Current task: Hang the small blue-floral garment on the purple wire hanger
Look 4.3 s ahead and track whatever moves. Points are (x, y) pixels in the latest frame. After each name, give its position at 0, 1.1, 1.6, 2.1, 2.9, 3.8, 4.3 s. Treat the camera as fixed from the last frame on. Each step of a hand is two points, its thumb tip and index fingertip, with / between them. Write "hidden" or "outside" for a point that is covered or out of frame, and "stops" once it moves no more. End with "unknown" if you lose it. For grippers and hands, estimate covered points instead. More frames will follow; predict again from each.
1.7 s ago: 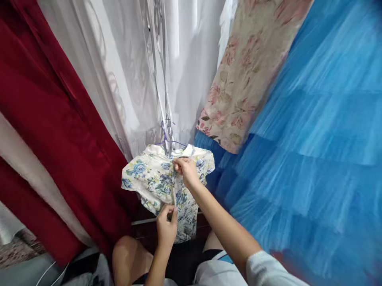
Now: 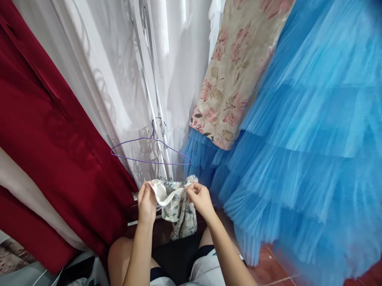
small blue-floral garment: (176, 203) (196, 198) (175, 191) (167, 182) (175, 188) (121, 241) (166, 188)
purple wire hanger: (152, 149) (152, 149) (152, 149) (152, 149) (157, 144) (108, 191) (167, 140)
right hand: (185, 190)/(187, 194) (210, 159)/(216, 163) (179, 147)/(180, 149) (180, 149)/(179, 149) (200, 143)/(199, 146) (171, 178)/(167, 173) (206, 152)/(204, 155)

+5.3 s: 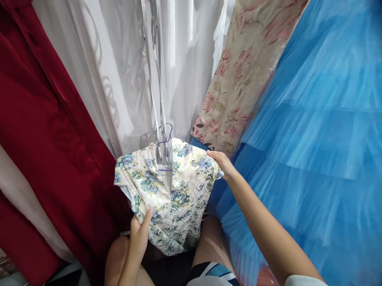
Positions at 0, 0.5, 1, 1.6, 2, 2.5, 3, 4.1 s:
small blue-floral garment: (171, 196) (171, 204) (166, 202) (164, 204) (162, 205) (173, 197) (170, 193) (174, 190)
purple wire hanger: (167, 151) (163, 159) stops
left hand: (151, 208)/(147, 200) (150, 223)/(148, 211) (158, 230)/(153, 221) (164, 238)/(158, 220) (139, 228)/(136, 223) (174, 218)/(173, 217) (179, 230)/(181, 229) (129, 178)/(130, 180)
right hand: (207, 151)/(206, 157) (208, 159)/(204, 163) (177, 219)/(176, 222) (169, 204)/(170, 206) (176, 210)/(179, 221) (171, 218)/(173, 225) (173, 159)/(173, 165) (170, 194)/(174, 200)

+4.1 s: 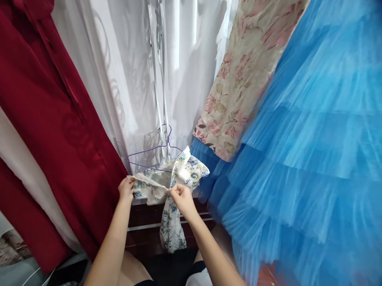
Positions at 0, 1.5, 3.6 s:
small blue-floral garment: (174, 187) (167, 211) (165, 199)
right hand: (171, 189)/(175, 195) (185, 185)/(181, 178) (194, 164)/(189, 166)

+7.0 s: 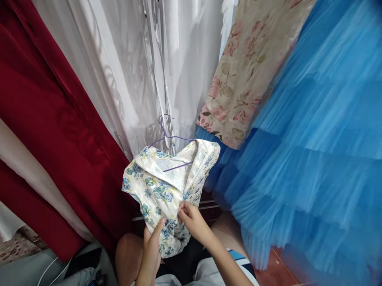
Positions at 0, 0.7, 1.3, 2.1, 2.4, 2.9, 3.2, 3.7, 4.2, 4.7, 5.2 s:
small blue-floral garment: (171, 195) (169, 199) (174, 184) (176, 181) (177, 182) (177, 181) (177, 184) (178, 185) (174, 177) (176, 180) (192, 203)
left hand: (163, 218)/(156, 209) (155, 218)/(148, 209) (177, 217)/(170, 208) (172, 178)/(171, 180) (173, 185)/(173, 192) (180, 185)/(181, 190) (169, 140)/(169, 145) (167, 150)/(169, 156) (153, 141)/(149, 139) (131, 164)/(127, 163) (175, 179)/(172, 180)
right hand: (179, 209)/(179, 213) (182, 214)/(186, 224) (185, 215)/(184, 217) (189, 223)/(186, 224) (188, 221)/(185, 221) (180, 198)/(181, 202) (184, 203)/(187, 207) (175, 158)/(172, 165) (171, 162)/(175, 167) (175, 181)/(179, 184) (200, 203)/(199, 196)

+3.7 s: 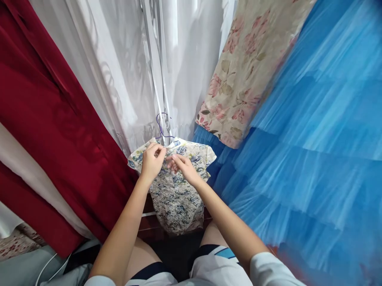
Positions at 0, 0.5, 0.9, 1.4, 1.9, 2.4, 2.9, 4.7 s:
small blue-floral garment: (174, 184) (171, 176) (173, 178) (188, 202) (190, 211) (180, 179) (174, 183) (169, 190)
purple wire hanger: (164, 138) (164, 138) (164, 138) (164, 138) (164, 138) (164, 138) (164, 138) (178, 142)
left hand: (164, 149)/(165, 154) (149, 139)/(146, 137) (129, 162)/(125, 161) (172, 178)/(169, 179) (188, 206)/(187, 202) (163, 183)/(166, 181) unknown
right hand: (172, 157)/(169, 164) (168, 161)/(172, 166) (172, 179)/(176, 183) (196, 201)/(196, 195) (196, 178)/(196, 185) (186, 141)/(188, 147) (190, 146)/(187, 146) (220, 161)/(213, 165)

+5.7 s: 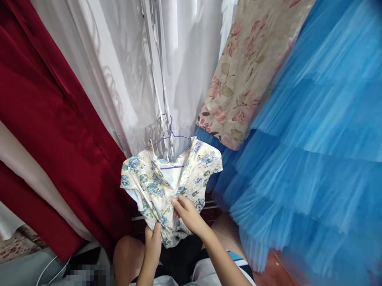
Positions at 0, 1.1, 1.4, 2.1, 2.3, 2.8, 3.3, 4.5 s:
small blue-floral garment: (169, 193) (174, 180) (179, 185) (175, 175) (177, 174) (198, 181) (195, 225) (167, 184)
left hand: (160, 220)/(159, 212) (184, 212)/(190, 208) (172, 175)/(174, 166) (134, 140)/(136, 142) (133, 157)/(135, 159) (182, 179)/(185, 180) (181, 212)/(183, 220) (146, 150)/(148, 149)
right hand: (172, 201)/(176, 210) (174, 149)/(171, 154) (175, 150)/(171, 155) (172, 170)/(171, 178) (177, 176)/(175, 184) (197, 196)/(197, 192) (192, 208)/(192, 210) (189, 169)/(181, 167)

